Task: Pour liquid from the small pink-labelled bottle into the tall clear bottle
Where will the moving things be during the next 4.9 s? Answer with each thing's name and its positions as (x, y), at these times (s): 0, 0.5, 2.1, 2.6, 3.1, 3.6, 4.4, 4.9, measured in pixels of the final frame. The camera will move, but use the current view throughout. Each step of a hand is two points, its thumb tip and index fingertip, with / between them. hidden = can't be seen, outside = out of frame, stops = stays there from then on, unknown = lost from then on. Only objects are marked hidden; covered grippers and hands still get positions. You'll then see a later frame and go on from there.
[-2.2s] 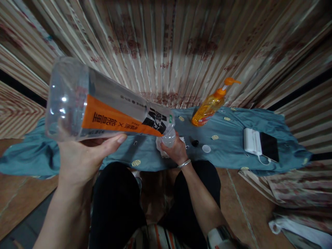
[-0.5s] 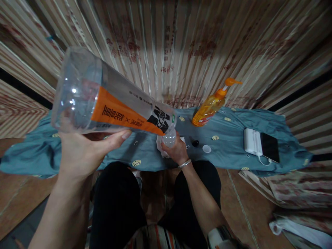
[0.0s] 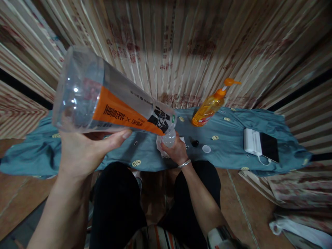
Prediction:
tall clear bottle with orange label: (117, 102) (118, 103) (142, 130) (131, 126) (127, 126) stops
left hand: (134, 132)/(116, 112) (134, 131)/(115, 108) (129, 134)/(139, 132) (129, 133)/(137, 130) (128, 132)/(136, 130) (141, 138)/(145, 137) (171, 147)/(165, 129) (172, 147)/(164, 129)
right hand: (162, 143)/(169, 131) (162, 143)/(170, 131) (161, 143)/(171, 131) (160, 142)/(171, 132) (160, 142)/(171, 132) (161, 143)/(170, 131) (165, 150)/(171, 131) (195, 146)/(191, 138)

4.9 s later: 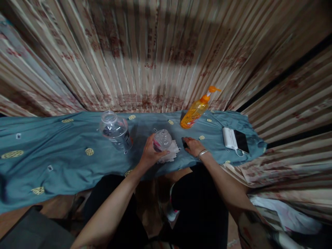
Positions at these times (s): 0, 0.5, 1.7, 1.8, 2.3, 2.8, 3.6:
black bottle cap: (185, 145) (175, 129) (160, 134) stops
right hand: (187, 148)/(182, 141) (175, 136)/(170, 128) (155, 132)/(156, 135) (155, 138)/(156, 137) (154, 137)/(158, 138) (152, 136)/(158, 136) (162, 137)/(161, 133)

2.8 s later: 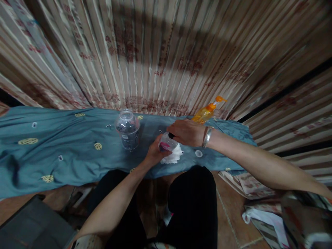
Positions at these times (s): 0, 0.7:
right hand: (163, 136)/(168, 136) (172, 137)/(170, 134)

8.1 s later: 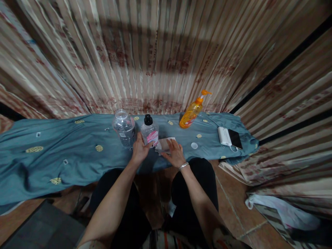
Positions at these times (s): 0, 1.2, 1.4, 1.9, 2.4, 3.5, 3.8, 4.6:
small pink-labelled bottle: (150, 134) (167, 132) (169, 131) (190, 127) (194, 123) stops
black bottle cap: (148, 120) (167, 121) (169, 121) (196, 117) (199, 113) stops
white bottle cap: (195, 145) (195, 145) (195, 145) (195, 145) (195, 145) (195, 145) (191, 144) (136, 117)
left hand: (153, 141)/(146, 134) (165, 140)/(162, 135) (166, 143)/(163, 136) (165, 148)/(163, 141) unknown
right hand: (161, 152)/(166, 140) (157, 139)/(170, 127) (159, 137)/(172, 127) (182, 130)/(192, 126) (186, 126)/(196, 121) (192, 147)/(193, 144) (189, 146)/(188, 143) (138, 122)/(133, 115)

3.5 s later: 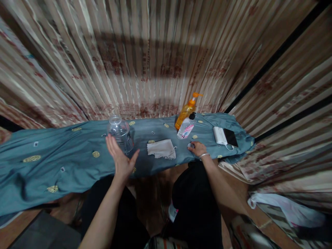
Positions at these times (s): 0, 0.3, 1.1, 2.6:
tall clear bottle with orange label: (121, 135) (121, 135) hidden (133, 136)
white bottle cap: (190, 146) (186, 145) (128, 122) (129, 126)
left hand: (139, 149)/(112, 134) (133, 142)/(99, 133) unknown
right hand: (188, 148)/(189, 145) (185, 147)/(184, 145) (132, 127)/(126, 120) (130, 129)/(136, 122)

